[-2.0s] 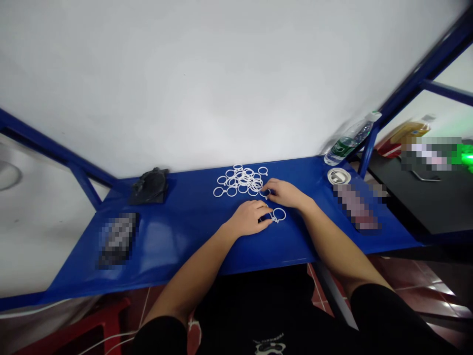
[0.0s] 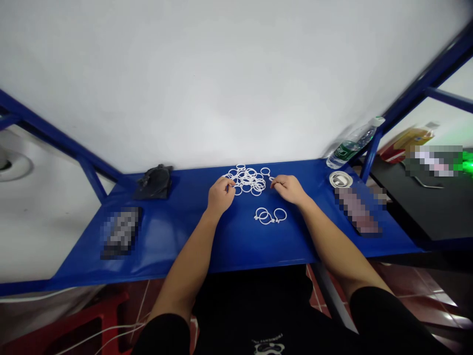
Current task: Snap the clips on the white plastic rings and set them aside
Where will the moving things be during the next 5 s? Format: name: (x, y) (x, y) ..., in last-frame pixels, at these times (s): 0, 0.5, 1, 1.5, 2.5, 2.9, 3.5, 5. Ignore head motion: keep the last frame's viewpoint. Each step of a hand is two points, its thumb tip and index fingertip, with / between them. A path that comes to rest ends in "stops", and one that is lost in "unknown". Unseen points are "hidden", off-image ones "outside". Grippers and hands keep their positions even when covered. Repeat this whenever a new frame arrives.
white plastic ring: (272, 180) (268, 185) (273, 200) stops
white plastic ring: (230, 184) (239, 188) (260, 206) (261, 215) stops
white plastic ring: hidden hidden hidden (265, 188) (274, 182) (274, 179) (269, 180) (265, 204)
white plastic ring: hidden hidden (237, 190) (237, 192) (238, 194) (240, 191) (237, 188) (254, 203)
left hand: (228, 187)/(234, 186) (233, 190)/(241, 192) (256, 207)/(260, 205) (240, 193)/(240, 190) (239, 189)/(242, 178) (238, 188)/(241, 184) (235, 185)/(239, 183) (246, 198)/(256, 196)
right hand: (275, 185)/(270, 189) (274, 188)/(264, 184) (268, 190)/(265, 191) (266, 193)/(264, 191) (275, 178)/(271, 174) (276, 175)/(270, 173) (273, 180)/(266, 180) (273, 199)/(259, 191)

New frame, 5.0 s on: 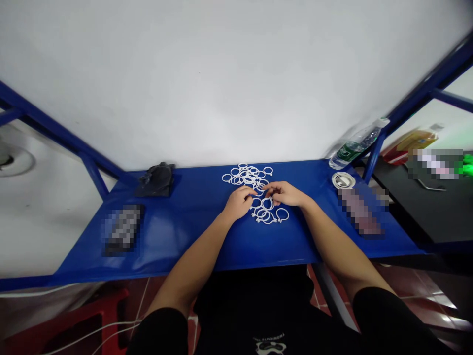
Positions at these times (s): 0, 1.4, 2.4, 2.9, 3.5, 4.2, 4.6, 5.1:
white plastic ring: hidden (254, 185) (249, 186) (248, 189) (248, 191) (249, 193) (245, 192) (257, 203)
white plastic ring: hidden hidden hidden (263, 182) (270, 181) (273, 181) (273, 185) (271, 181)
left hand: (248, 197)/(258, 195) (250, 190)/(254, 181) (244, 187)/(249, 186) (244, 191)/(250, 192) (243, 193)/(250, 194) (241, 194)/(245, 201) (247, 192)/(251, 190) (258, 202)/(263, 200)
right hand: (275, 198)/(261, 191) (262, 194)/(256, 182) (262, 194)/(258, 187) (267, 185)/(262, 178) (268, 183)/(267, 177) (274, 180)/(271, 178) (275, 180)/(269, 177) (272, 177)/(273, 178)

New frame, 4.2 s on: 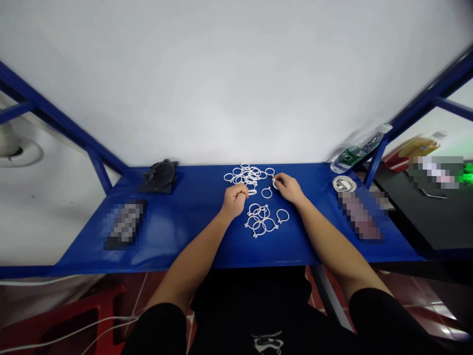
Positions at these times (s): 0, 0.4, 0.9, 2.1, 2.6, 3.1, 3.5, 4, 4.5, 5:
white plastic ring: (266, 193) (266, 193) (266, 193) (259, 200) (253, 202) (247, 210) stops
white plastic ring: (251, 192) (247, 192) (259, 203) hidden hidden hidden hidden hidden hidden hidden
white plastic ring: (275, 182) (275, 186) (272, 182) (275, 179) (277, 177) (275, 177) (273, 176) (271, 183) (267, 195) (267, 195)
left hand: (243, 194)/(246, 200) (249, 192)/(253, 190) (259, 202)/(264, 200) (263, 203)/(262, 198) (257, 197)/(259, 198) (251, 190)/(257, 186) (251, 187)/(253, 188) (251, 187)/(253, 187) (250, 188)/(257, 187) (251, 192)/(257, 191)

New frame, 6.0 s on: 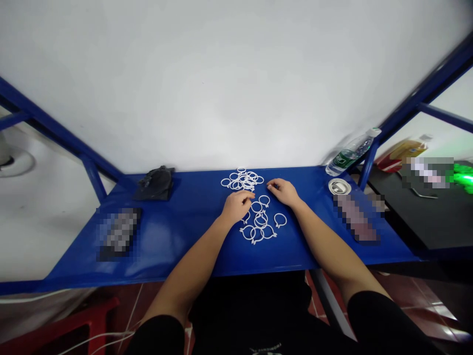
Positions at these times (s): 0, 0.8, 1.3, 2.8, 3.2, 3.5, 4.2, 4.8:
white plastic ring: hidden hidden (268, 182) (264, 184) (262, 188) (261, 189) (261, 195) hidden
white plastic ring: hidden (243, 190) (243, 190) (250, 199) stops
left hand: (247, 199)/(255, 198) (244, 193)/(244, 193) (243, 193)/(246, 191) (232, 187)/(237, 181) (232, 188)/(233, 183) (235, 190)/(235, 183) (235, 191)/(236, 182) (243, 194)/(239, 191)
right hand: (269, 186)/(267, 186) (269, 184)/(267, 184) (272, 185)/(265, 184) (273, 188)/(263, 187) (271, 191)/(261, 192) (269, 189)/(260, 189) (265, 194)/(257, 192) (263, 192)/(258, 191)

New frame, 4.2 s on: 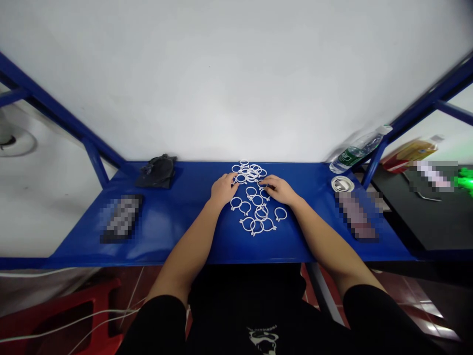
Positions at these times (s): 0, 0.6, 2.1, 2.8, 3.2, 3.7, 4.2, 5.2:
white plastic ring: hidden hidden (265, 179) (268, 180) (270, 174) (267, 182) (257, 194) hidden
left hand: (237, 183)/(237, 174) (244, 187)/(240, 183) (242, 185)/(236, 178) (230, 183)/(234, 181) (232, 182)/(236, 178) (243, 181)/(244, 176) (250, 186)/(252, 182) (249, 185)/(255, 179)
right hand: (266, 188)/(258, 185) (264, 185)/(260, 184) (267, 183)/(263, 181) (273, 183)/(270, 186) (275, 181)/(270, 175) (268, 184)/(264, 179) (259, 190)/(258, 193) (270, 179)/(265, 173)

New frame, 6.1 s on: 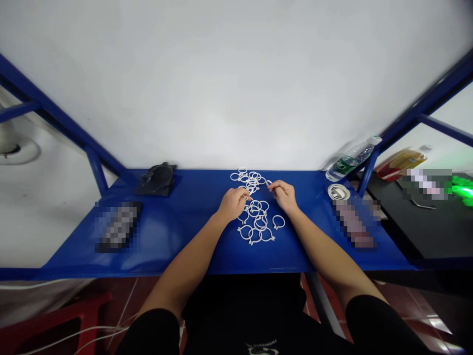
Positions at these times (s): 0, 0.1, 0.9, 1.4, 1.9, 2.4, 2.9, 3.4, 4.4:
white plastic ring: (269, 184) (269, 184) (267, 184) (267, 181) (267, 180) (260, 196) (255, 203) hidden hidden
white plastic ring: hidden hidden hidden (243, 187) (239, 191) (242, 192) (241, 194) (243, 198) (245, 202)
left hand: (241, 196)/(250, 197) (243, 197)/(251, 196) (244, 196)/(248, 192) (241, 190)/(245, 189) (238, 192)/(243, 190) (235, 193)/(240, 197) (237, 192)/(244, 192) (238, 193)/(244, 196) (236, 192)/(240, 192)
right hand: (275, 189)/(268, 189) (274, 189)/(266, 187) (274, 191)/(269, 192) (272, 188)/(264, 186) (272, 189)/(264, 188) (268, 197)/(258, 185) (264, 194)/(255, 188) (261, 194)/(256, 188) (263, 193)/(261, 191)

